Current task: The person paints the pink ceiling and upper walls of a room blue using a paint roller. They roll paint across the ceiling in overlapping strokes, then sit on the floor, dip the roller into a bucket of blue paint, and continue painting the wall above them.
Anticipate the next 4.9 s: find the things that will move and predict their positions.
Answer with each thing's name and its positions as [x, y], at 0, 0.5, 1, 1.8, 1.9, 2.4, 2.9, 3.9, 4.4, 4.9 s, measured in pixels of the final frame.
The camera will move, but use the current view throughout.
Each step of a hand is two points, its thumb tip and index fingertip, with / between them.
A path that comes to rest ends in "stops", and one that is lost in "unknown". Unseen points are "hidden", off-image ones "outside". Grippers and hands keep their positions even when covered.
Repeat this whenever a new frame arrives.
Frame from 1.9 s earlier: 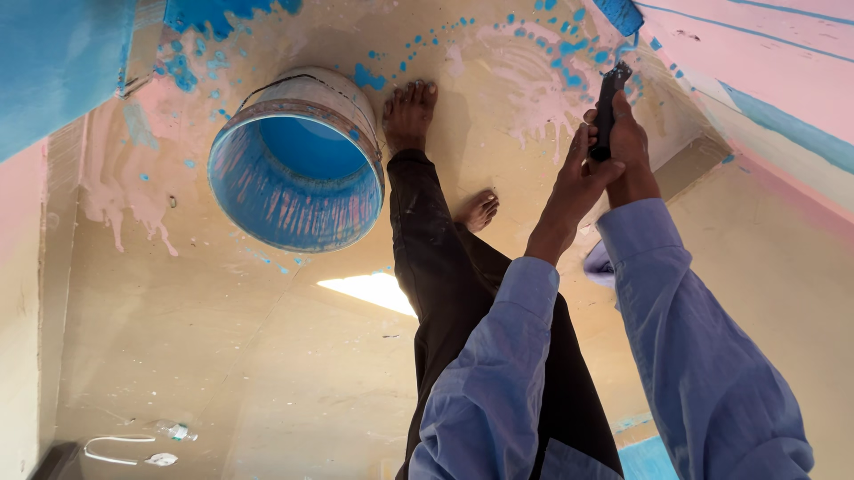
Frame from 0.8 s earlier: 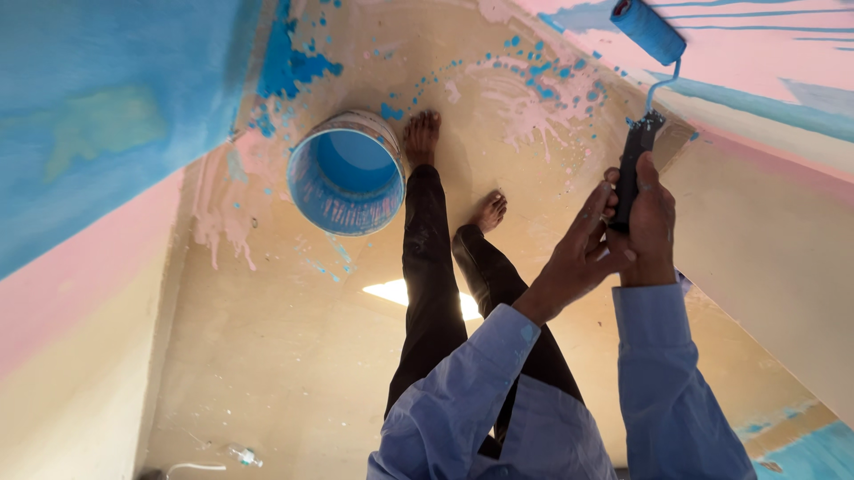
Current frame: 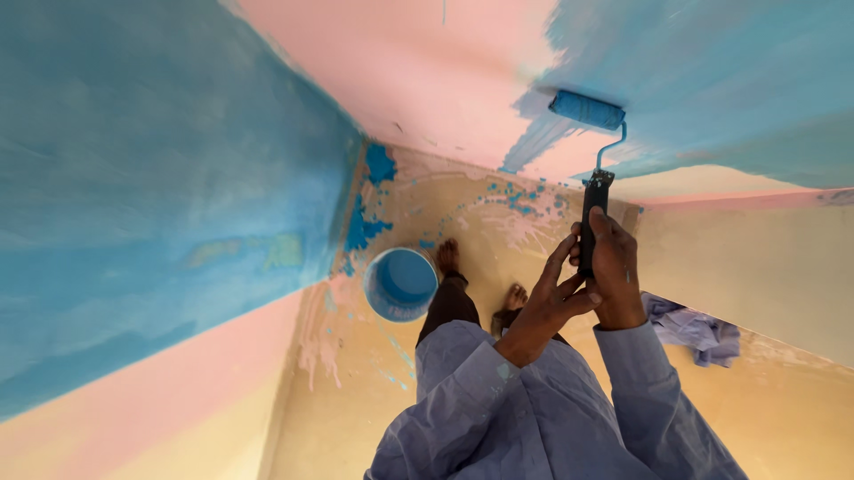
blue paint roller with black handle: [600, 171] [617, 180] [639, 136] [659, 2] outside [595, 67] outside hidden hidden hidden
left hand: [596, 298]/[574, 237] [569, 291]/[577, 254] [590, 246]/[597, 202] [600, 170]/[591, 87] [600, 158]/[591, 74] [565, 178]/[552, 124] outside outside unknown
right hand: [596, 210]/[580, 226] [604, 237]/[582, 244] [605, 219]/[610, 192] [600, 121]/[607, 73] [602, 105]/[605, 61] [561, 138]/[564, 113] outside outside unknown

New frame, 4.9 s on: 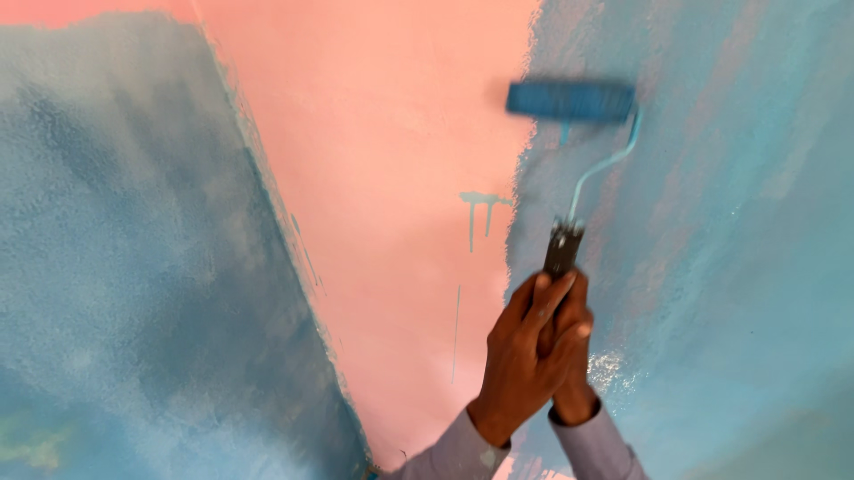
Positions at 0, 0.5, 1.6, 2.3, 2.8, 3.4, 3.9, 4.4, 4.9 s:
blue paint roller with black handle: [570, 217] [600, 88] [559, 285] [553, 349] [623, 264] [696, 312] [800, 239] [827, 248] [719, 425]
left hand: [588, 325]/[567, 270] [625, 237]/[587, 170] [581, 397]/[557, 339] [579, 454]/[556, 397] [651, 406]/[623, 330] [723, 455]/[710, 378] [825, 416]/[798, 315] outside/[831, 327] outside
right hand: [550, 282]/[553, 274] [557, 224]/[561, 229] [541, 345]/[562, 317] [541, 398]/[555, 374] [607, 344]/[625, 322] [688, 384]/[707, 368] [781, 344]/[803, 329] [813, 355]/[834, 341] outside/[734, 479]

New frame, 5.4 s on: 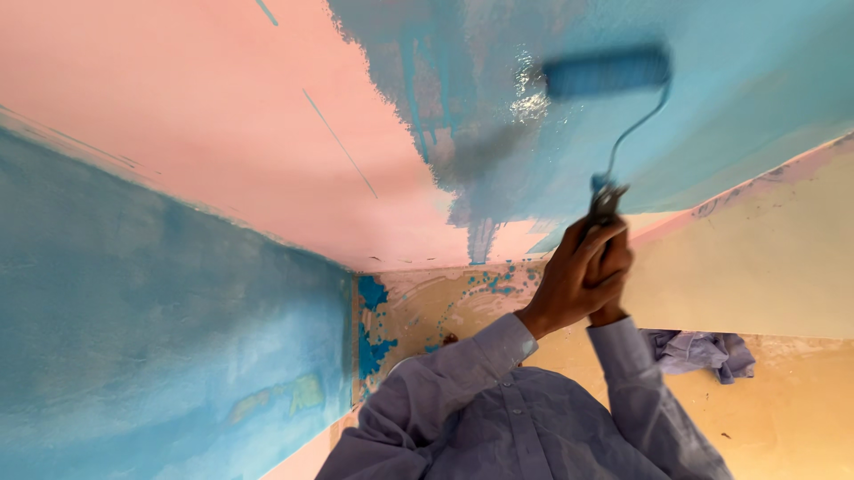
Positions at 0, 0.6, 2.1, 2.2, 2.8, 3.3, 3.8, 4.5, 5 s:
blue paint roller with black handle: [607, 177] [574, 209] [507, 94] [500, 85] [493, 224] [447, 108] [474, 228] [475, 221] [522, 214]
left hand: [623, 279]/[617, 223] [595, 296]/[586, 249] [529, 219]/[502, 165] [521, 214]/[492, 160] [516, 292]/[499, 261] [482, 230]/[447, 183] [497, 297]/[478, 266] [499, 299]/[478, 259] [540, 303]/[526, 256]
right hand: [590, 225]/[600, 211] [566, 251]/[574, 241] [498, 207]/[499, 214] [491, 211]/[491, 222] [487, 267]/[502, 248] [464, 232]/[467, 218] [471, 282]/[473, 279] [473, 283]/[484, 265] [537, 304]/[524, 270]

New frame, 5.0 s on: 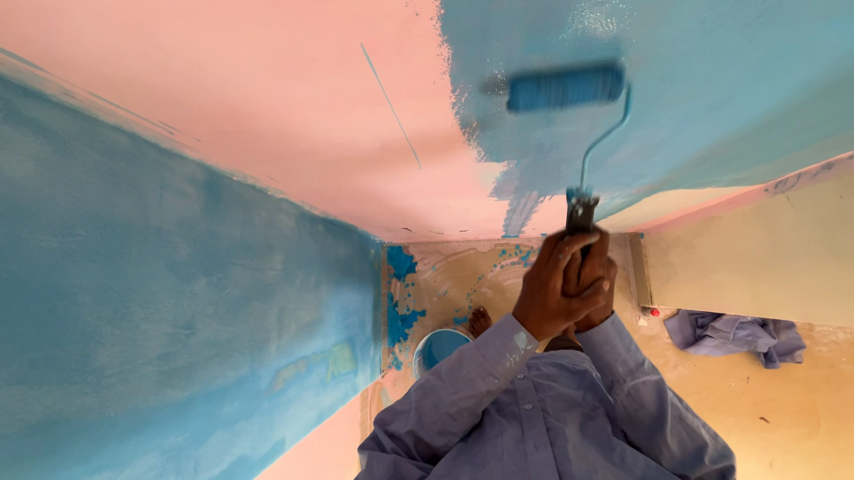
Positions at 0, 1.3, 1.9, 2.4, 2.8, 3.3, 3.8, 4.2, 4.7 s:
blue paint roller with black handle: [582, 188] [555, 233] [567, 228] [602, 227] [624, 227] [594, 231] [588, 228] [639, 191] [600, 231]
left hand: [603, 287]/[590, 236] [582, 291]/[565, 263] [599, 312]/[582, 267] [640, 318]/[623, 266] [667, 318]/[650, 263] [633, 264]/[611, 242] [633, 291]/[612, 261] [686, 312]/[662, 253] [642, 307]/[623, 265]
right hand: [589, 285]/[575, 248] [544, 279]/[558, 271] [555, 286]/[567, 278] [583, 293]/[585, 280] [611, 284]/[603, 273] [581, 260]/[592, 253] [595, 271]/[588, 264] [628, 260]/[634, 247] [596, 281]/[604, 270]

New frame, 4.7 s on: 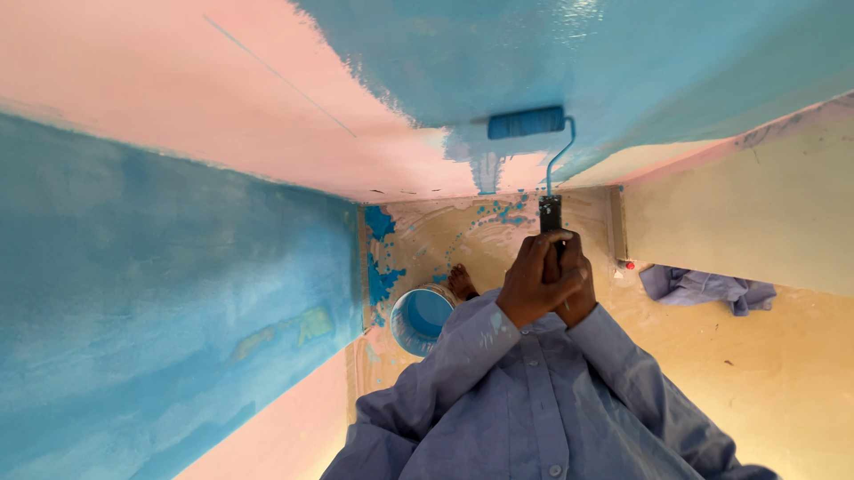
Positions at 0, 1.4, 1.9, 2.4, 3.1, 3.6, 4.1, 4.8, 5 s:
blue paint roller with black handle: [550, 195] [594, 190] [583, 172] [565, 194] [631, 186] [614, 191] [664, 184] [673, 190] [664, 192]
left hand: [580, 276]/[567, 232] [636, 274]/[622, 226] [626, 297]/[607, 232] [598, 254]/[586, 221] [667, 301]/[653, 244] [653, 266]/[639, 228] [707, 281]/[694, 232] [729, 297]/[719, 241] [715, 279]/[706, 231]
right hand: [547, 245]/[558, 233] [590, 244]/[592, 237] [577, 251]/[586, 231] [568, 237]/[574, 222] [623, 252]/[624, 240] [608, 242]/[616, 235] [648, 247]/[649, 239] [644, 274]/[650, 260] [646, 259]/[653, 248]

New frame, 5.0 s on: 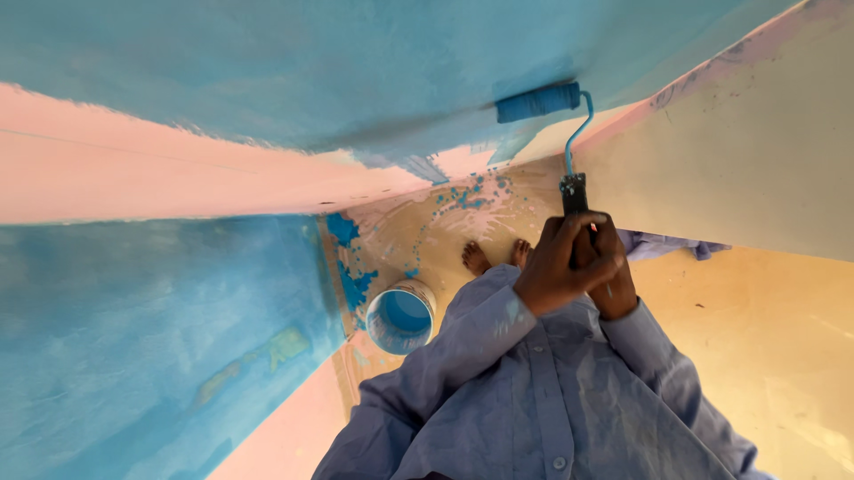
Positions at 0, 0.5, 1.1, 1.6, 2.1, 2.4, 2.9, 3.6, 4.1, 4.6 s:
blue paint roller with black handle: [570, 173] [581, 164] [620, 157] [604, 151] [739, 126] [683, 140] [656, 138] [738, 145] [611, 194] [491, 164]
left hand: [617, 259]/[604, 212] [636, 230]/[622, 194] [690, 261]/[666, 207] [668, 203]/[649, 173] [832, 294]/[848, 243] [752, 242]/[734, 183] [736, 196]/[710, 159] [803, 268]/[782, 205] [654, 265]/[644, 240] [509, 222]/[504, 205]
right hand: [571, 239]/[578, 225] [581, 209]/[585, 199] [620, 231]/[617, 216] [604, 185]/[599, 174] [746, 235]/[724, 212] [734, 203]/[705, 183] [648, 188]/[649, 175] [762, 243]/[738, 202] [644, 259]/[633, 229] [513, 217]/[502, 195]

